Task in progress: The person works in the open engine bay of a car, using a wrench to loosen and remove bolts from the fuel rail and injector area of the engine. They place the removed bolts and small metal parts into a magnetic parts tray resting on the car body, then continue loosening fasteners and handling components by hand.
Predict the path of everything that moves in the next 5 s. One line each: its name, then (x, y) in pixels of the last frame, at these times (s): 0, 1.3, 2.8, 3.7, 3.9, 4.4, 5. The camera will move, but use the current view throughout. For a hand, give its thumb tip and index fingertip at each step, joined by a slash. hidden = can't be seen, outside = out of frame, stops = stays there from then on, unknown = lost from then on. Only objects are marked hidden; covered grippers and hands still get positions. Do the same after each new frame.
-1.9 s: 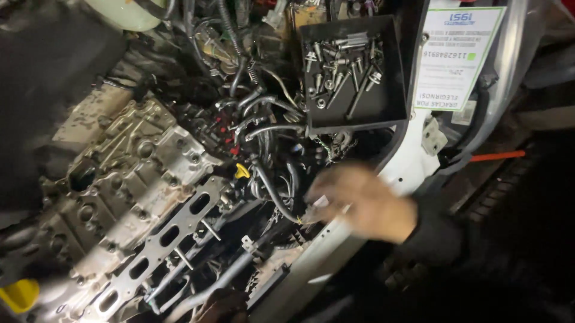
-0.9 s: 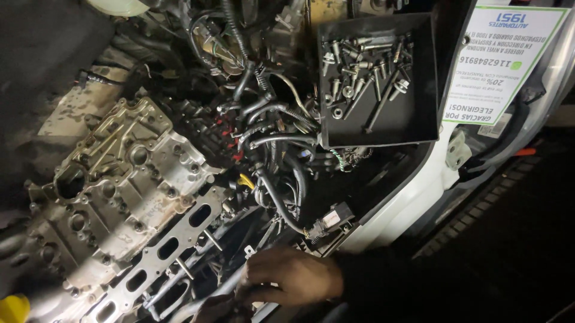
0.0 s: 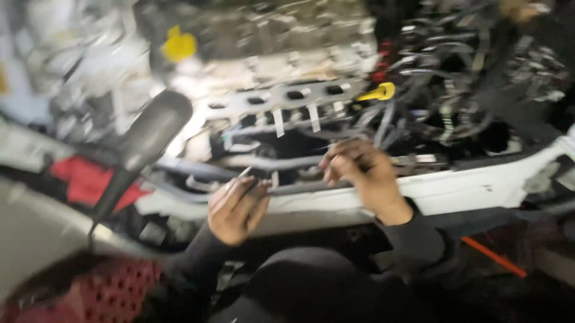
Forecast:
small steel bolt: (322, 149) (235, 112) hidden hidden hidden hidden hidden
left hand: (267, 197)/(263, 181) (218, 187)/(207, 177) (217, 183)/(208, 177) (224, 188)/(213, 177) (225, 188)/(213, 176) (222, 183)/(212, 175) (222, 183)/(211, 174)
right hand: (333, 164)/(330, 159) (232, 118)/(241, 113) (237, 110)/(251, 116) (238, 115)/(247, 114) (238, 118)/(250, 116) (241, 113)/(252, 118) (239, 112)/(249, 116)

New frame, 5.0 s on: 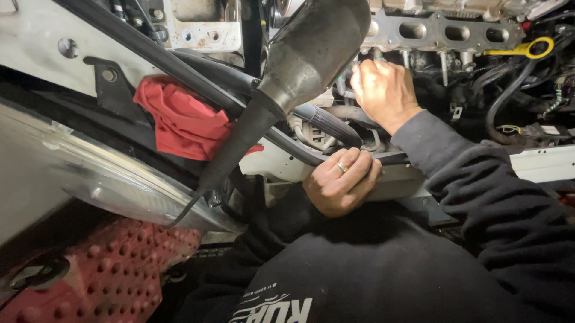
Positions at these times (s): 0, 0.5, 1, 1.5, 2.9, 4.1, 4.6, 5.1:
ratchet wrench with orange handle: hidden hidden hidden hidden hidden (312, 144) (355, 171) (344, 97)
left hand: (374, 171)/(376, 162) (373, 171)/(377, 161) (373, 190)/(384, 167) (384, 177)/(385, 168) unknown
right hand: (352, 70)/(365, 78) (352, 75)/(366, 74) (358, 70)/(370, 79) (345, 77)/(360, 76) (325, 65)/(333, 72) (433, 152)/(416, 130) (381, 161)/(388, 141) (347, 106)/(344, 105)

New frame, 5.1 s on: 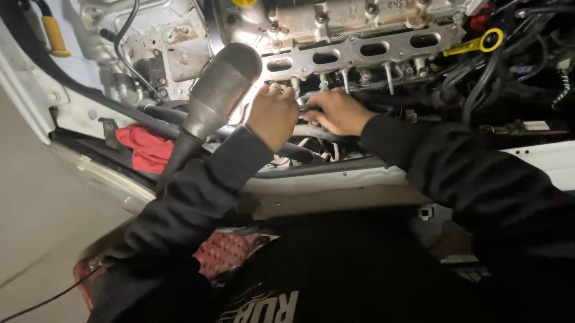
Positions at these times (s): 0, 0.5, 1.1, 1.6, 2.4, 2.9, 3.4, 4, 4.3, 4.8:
ratchet wrench with orange handle: (301, 109) hidden hidden hidden hidden hidden hidden (411, 89) (412, 91) hidden
left hand: (289, 114)/(287, 113) (298, 89)/(297, 72) (332, 94)/(338, 80) (368, 109)/(358, 94) (341, 122)/(333, 114) (329, 108)/(321, 102) (367, 85)/(400, 74) (385, 95)/(389, 85) (389, 92)/(393, 83) (536, 70)/(542, 43)
right hand: (305, 117)/(309, 116) (296, 111)/(299, 109) (300, 129)/(302, 119) (292, 127)/(286, 119) (291, 139)/(281, 123) (295, 118)/(291, 106) (377, 104)/(388, 107) (420, 96)/(430, 92) (421, 94)/(428, 91) (418, 98)/(417, 100)

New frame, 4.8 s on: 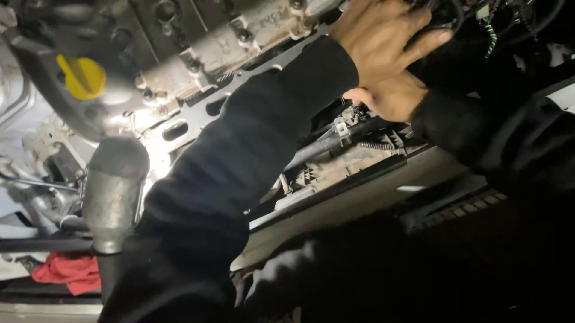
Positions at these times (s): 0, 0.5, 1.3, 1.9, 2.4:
left hand: (450, 45)/(449, 6) (368, 92)/(357, 63) (394, 98)/(373, 70) (414, 91)/(381, 71) (339, 93)/(319, 89)
right hand: (350, 95)/(352, 93) (357, 95)/(354, 86) (361, 102)/(358, 97) (349, 104)/(346, 93) (345, 108)/(348, 93)

